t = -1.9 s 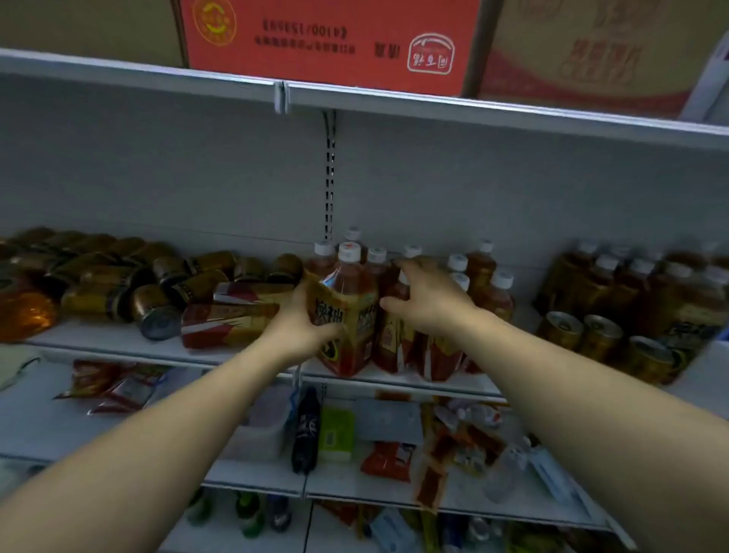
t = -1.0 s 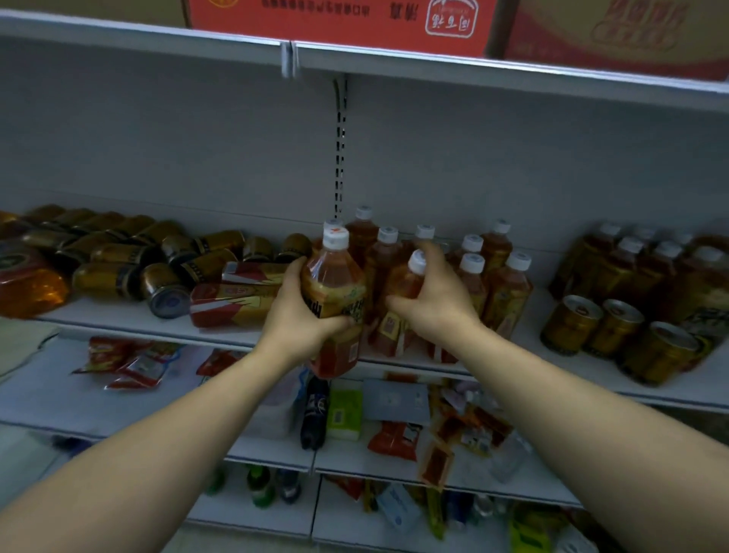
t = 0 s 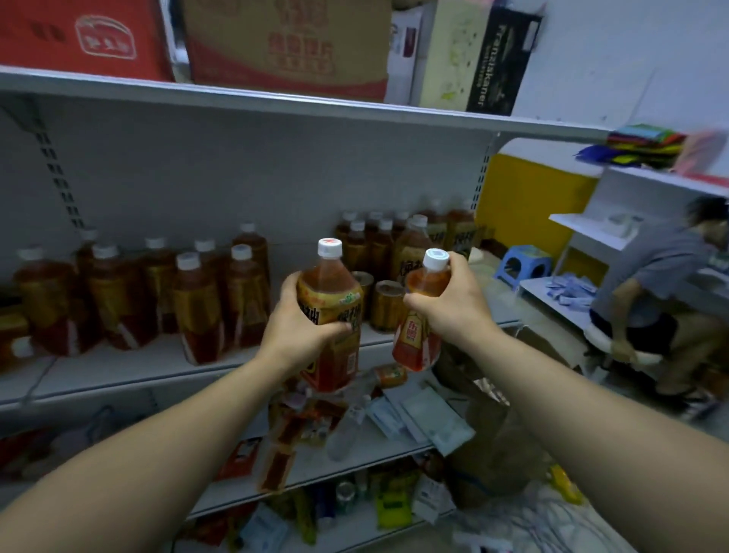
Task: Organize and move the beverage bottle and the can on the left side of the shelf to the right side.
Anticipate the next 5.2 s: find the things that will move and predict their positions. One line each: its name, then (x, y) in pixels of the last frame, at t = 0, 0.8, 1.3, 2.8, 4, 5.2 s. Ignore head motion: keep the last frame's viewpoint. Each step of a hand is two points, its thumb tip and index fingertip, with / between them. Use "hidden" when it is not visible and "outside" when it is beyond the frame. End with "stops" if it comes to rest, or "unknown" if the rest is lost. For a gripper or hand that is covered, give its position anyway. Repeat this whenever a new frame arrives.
large yellow-label drink bottle: (329, 319) (335, 290) (369, 303) (463, 260) (450, 243) (450, 243)
large yellow-label drink bottle: (412, 251) (412, 251) (412, 251) (412, 251) (441, 275) (469, 253)
small amber drink bottle: (421, 314) (409, 294) (401, 291) (399, 291) (402, 290) (413, 279)
left hand: (352, 323)/(310, 269) (354, 294)/(315, 253) (387, 304)/(338, 264) (427, 290)/(399, 257) (422, 287)/(401, 256) (434, 278)/(413, 253)
right hand: (402, 292)/(431, 255) (396, 279)/(408, 258) (397, 278)/(405, 247) (462, 260)/(463, 218) (438, 243)/(442, 227) (466, 250)/(482, 220)

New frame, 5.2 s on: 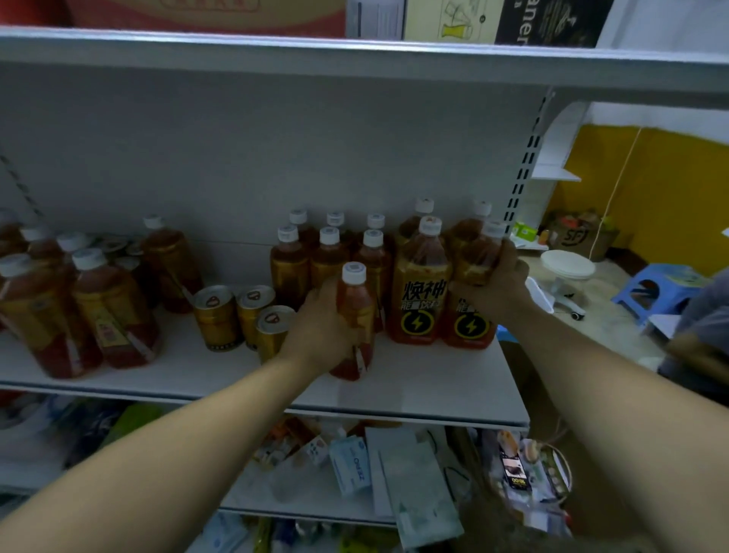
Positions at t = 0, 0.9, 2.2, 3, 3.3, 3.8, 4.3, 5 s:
small amber drink bottle: (353, 322) (367, 302) stops
small amber drink bottle: outside outside outside outside outside outside outside (62, 381)
small amber drink bottle: (5, 280) (5, 280) (5, 280) (5, 280) (5, 280) (16, 277) outside (131, 442)
gold drink can: (218, 317) (213, 319) outside outside outside outside stops
gold drink can: (275, 332) (275, 332) (67, 348) outside outside outside stops
left hand: (368, 331)/(352, 285) (213, 330)/(207, 302) outside outside outside outside outside (60, 380)/(70, 314)
right hand: (457, 289)/(503, 243) (284, 258)/(318, 214) (17, 357)/(75, 303) outside outside/(10, 278) outside/(8, 241) outside (111, 320)/(132, 309)

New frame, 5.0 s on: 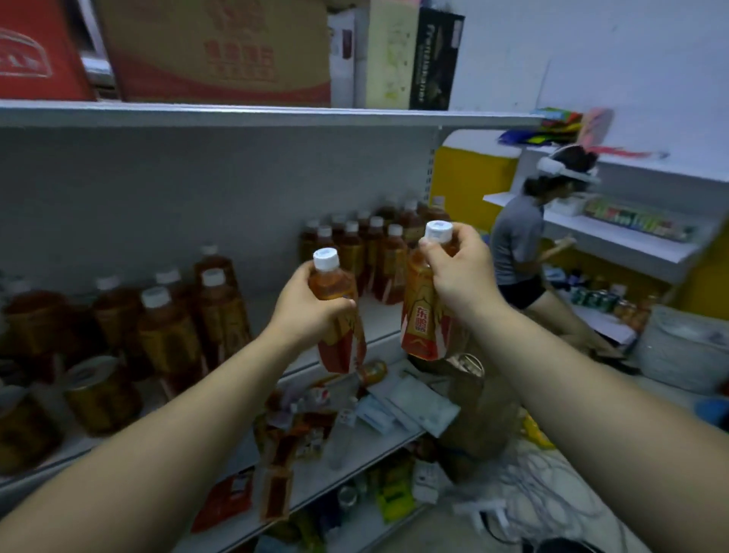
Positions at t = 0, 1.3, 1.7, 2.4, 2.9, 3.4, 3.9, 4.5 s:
small amber drink bottle: (336, 314) (360, 282) (361, 273) (367, 269) stops
small amber drink bottle: (429, 294) (413, 276) stops
small amber drink bottle: (171, 342) (171, 342) (171, 342) (171, 342) (171, 342) (173, 337) (173, 346) (143, 402)
gold drink can: (319, 296) (319, 296) (319, 296) (319, 296) (318, 300) (308, 307) (297, 331) (239, 367)
left hand: (356, 300)/(338, 267) (381, 295)/(353, 279) (378, 288)/(346, 271) (369, 285)/(346, 275) (283, 324)/(245, 306) (209, 330)/(181, 320) (201, 325)/(149, 301) (174, 373)/(114, 355)
right hand: (422, 233)/(430, 225) (402, 280)/(413, 246) (406, 283)/(424, 245) (400, 241)/(407, 208) (324, 302)/(321, 276) (300, 314)/(307, 289) (285, 335)/(298, 296) (226, 377)/(228, 334)

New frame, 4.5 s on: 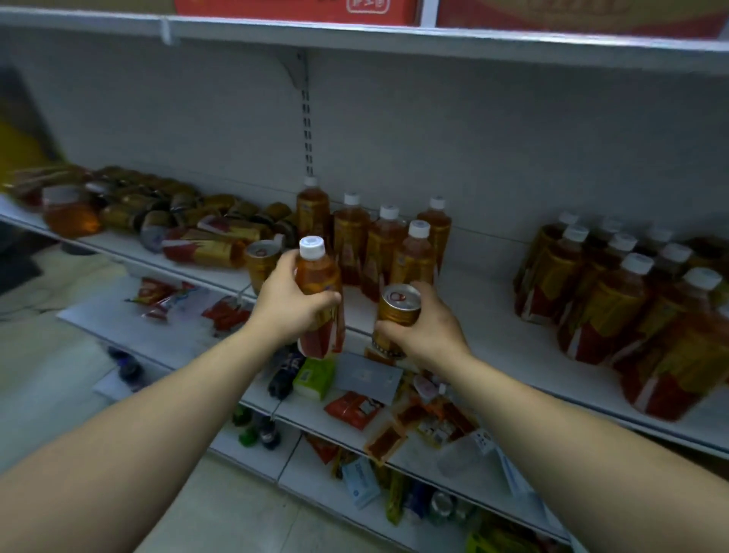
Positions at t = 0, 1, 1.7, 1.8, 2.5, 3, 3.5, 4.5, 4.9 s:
small amber drink bottle: (318, 299) (285, 288) (565, 333) (566, 324) (562, 296) (564, 286) stops
small amber drink bottle: (412, 260) (412, 260) (412, 260) (412, 260) (412, 260) (412, 260) (412, 260) (423, 274) (515, 316)
small amber drink bottle: (384, 253) (384, 253) (384, 253) (384, 253) (384, 253) (384, 253) (384, 253) (388, 254) (442, 287)
gold drink can: (395, 320) (344, 289) stops
left hand: (341, 291)/(315, 253) (302, 288)/(291, 244) (584, 341)/(588, 317) (594, 333)/(585, 294) (583, 323)/(546, 273) (476, 342)/(455, 296) (350, 272)/(339, 237) (401, 227)/(405, 207) (462, 264)/(470, 242)
right hand: (375, 321)/(401, 286) (346, 304)/(377, 279) (644, 416)/(703, 424) (652, 410)/(717, 411) (647, 414)/(697, 390) (613, 427)/(680, 428) (413, 285)/(462, 267) (406, 265)/(421, 250) (498, 293)/(543, 284)

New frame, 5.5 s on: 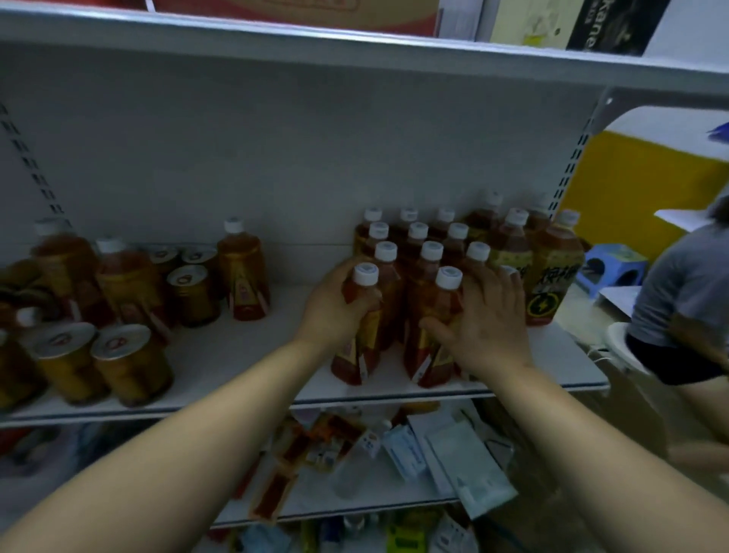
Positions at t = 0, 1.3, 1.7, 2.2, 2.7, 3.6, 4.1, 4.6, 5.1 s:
small amber drink bottle: (359, 325) (391, 327) stops
small amber drink bottle: (131, 291) (131, 291) (131, 291) (123, 281) (142, 281) (242, 305) (299, 265) (330, 247) (321, 228)
small amber drink bottle: (243, 271) (243, 271) (243, 271) (237, 271) (250, 270) (301, 329) stops
left hand: (378, 296)/(379, 266) (410, 356)/(366, 304) (284, 294)/(272, 280) (111, 258)/(86, 270) (154, 282)/(145, 269) (249, 310)/(247, 275) (309, 271)/(300, 241) (345, 247)/(338, 219) (277, 274)/(299, 289)
right hand: (424, 318)/(462, 273) (445, 318)/(503, 278) (365, 240)/(395, 205) (198, 259)/(232, 224) (217, 259)/(245, 238) (266, 321)/(318, 277) (354, 265)/(387, 231) (355, 267)/(387, 231) (348, 270)/(382, 236)

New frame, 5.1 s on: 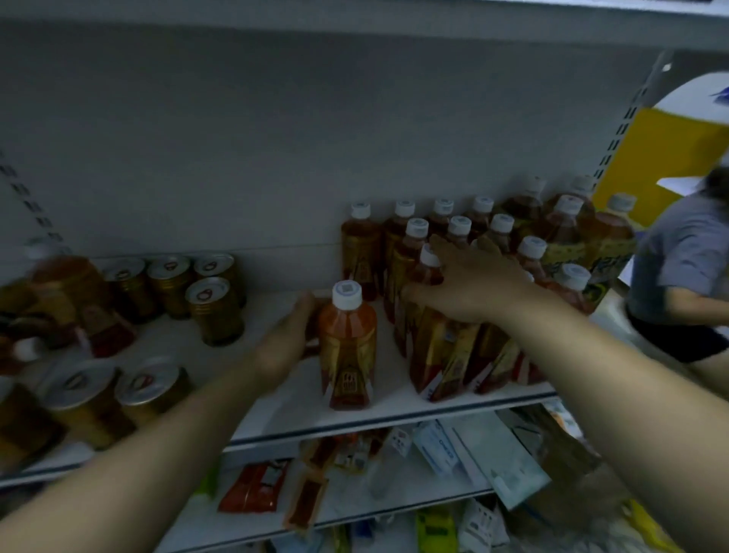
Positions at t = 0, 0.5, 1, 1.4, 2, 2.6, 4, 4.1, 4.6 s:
small amber drink bottle: (347, 347) (374, 296) (369, 278) (365, 258) stops
small amber drink bottle: (77, 300) (77, 300) (77, 300) (77, 300) (74, 296) (248, 281) (348, 315) (360, 311) (379, 306)
gold drink can: (17, 424) (17, 424) (17, 424) (18, 425) (19, 427) (46, 403) (51, 390) stops
left hand: (320, 291)/(343, 305) (392, 322)/(365, 267) (369, 302)/(329, 249) (172, 299)/(168, 272) (35, 399)/(39, 359) (72, 394)/(97, 340) (373, 328)/(359, 272) (380, 323)/(367, 270) (406, 324)/(365, 252)
right hand: (400, 281)/(427, 237) (417, 276)/(426, 230) (413, 280)/(422, 232) (219, 267)/(247, 216) (33, 306)/(85, 264) (213, 280)/(261, 234) (408, 260)/(440, 237) (417, 258)/(441, 235) (425, 263)/(448, 242)

